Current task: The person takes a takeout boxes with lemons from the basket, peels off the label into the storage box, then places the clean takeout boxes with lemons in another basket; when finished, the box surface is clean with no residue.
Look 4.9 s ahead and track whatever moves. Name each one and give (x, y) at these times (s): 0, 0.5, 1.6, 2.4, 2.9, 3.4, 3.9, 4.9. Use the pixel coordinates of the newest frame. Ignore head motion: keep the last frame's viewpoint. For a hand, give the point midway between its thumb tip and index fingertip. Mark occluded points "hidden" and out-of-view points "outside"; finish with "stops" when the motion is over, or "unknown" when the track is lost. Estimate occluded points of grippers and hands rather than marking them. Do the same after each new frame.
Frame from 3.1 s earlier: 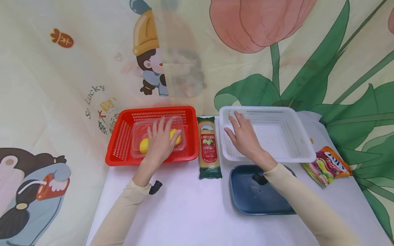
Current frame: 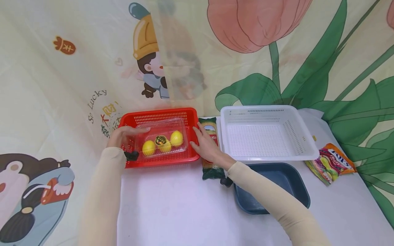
clear plastic takeout box with lemons: (160, 138) (161, 136) (160, 133) (152, 129) (150, 142) (155, 165) (161, 193) (166, 199)
round black and gold sticker label: (161, 141) (162, 138) (159, 134) (151, 130) (148, 146) (151, 174) (156, 202) (165, 207)
left hand: (138, 129) (146, 126) (145, 119) (135, 113) (131, 125) (134, 144) (136, 166) (140, 180)

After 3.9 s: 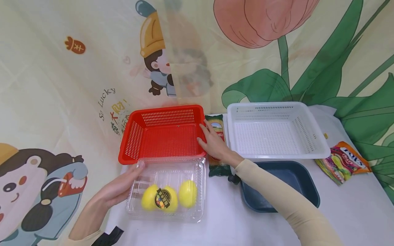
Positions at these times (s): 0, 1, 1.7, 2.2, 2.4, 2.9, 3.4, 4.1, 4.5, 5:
clear plastic takeout box with lemons: (167, 189) (173, 195) stops
round black and gold sticker label: (163, 198) (171, 203) (171, 203) (171, 203) (171, 203) (171, 203) (169, 204) (170, 202) (172, 201) (174, 193)
left hand: (144, 162) (147, 176) (151, 175) unknown
right hand: (198, 132) (197, 132) (196, 132) (179, 143) (170, 157) (163, 198) (167, 208) (167, 210) (169, 209) (172, 201)

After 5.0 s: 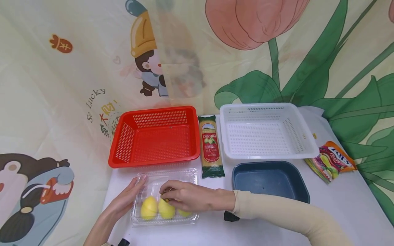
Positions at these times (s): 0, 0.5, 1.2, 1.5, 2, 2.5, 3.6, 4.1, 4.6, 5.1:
round black and gold sticker label: (166, 196) (190, 176) (231, 168) (242, 175) (247, 181) (249, 181) stops
right hand: (165, 204) (185, 182) (227, 171) (239, 176) (244, 183) (246, 184) (246, 184) (242, 178) (251, 155) (277, 133)

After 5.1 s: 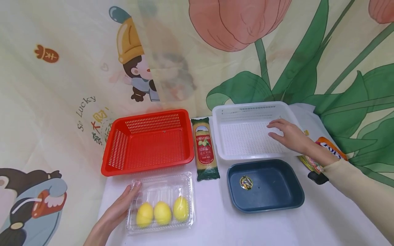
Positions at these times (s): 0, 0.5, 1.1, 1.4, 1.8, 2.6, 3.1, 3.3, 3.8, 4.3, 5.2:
clear plastic takeout box with lemons: (161, 202) (161, 203) (160, 203) (160, 203) (160, 203) (166, 203) (179, 186) (186, 178) (205, 157) (230, 137) (252, 124)
left hand: (135, 184) (135, 184) (137, 184) (136, 184) (134, 184) (139, 181) (153, 161) (162, 153) (184, 132) (208, 114) (231, 106)
right hand: (269, 132) (284, 118) (288, 118) (288, 120) (289, 121) stops

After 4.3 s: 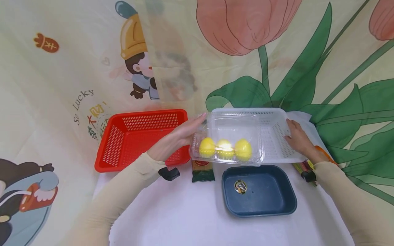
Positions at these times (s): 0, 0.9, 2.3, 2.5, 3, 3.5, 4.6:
clear plastic takeout box with lemons: (228, 139) (250, 128) (254, 132) stops
left hand: (208, 115) (230, 109) (233, 116) (233, 117) (233, 118) (232, 119) (229, 114)

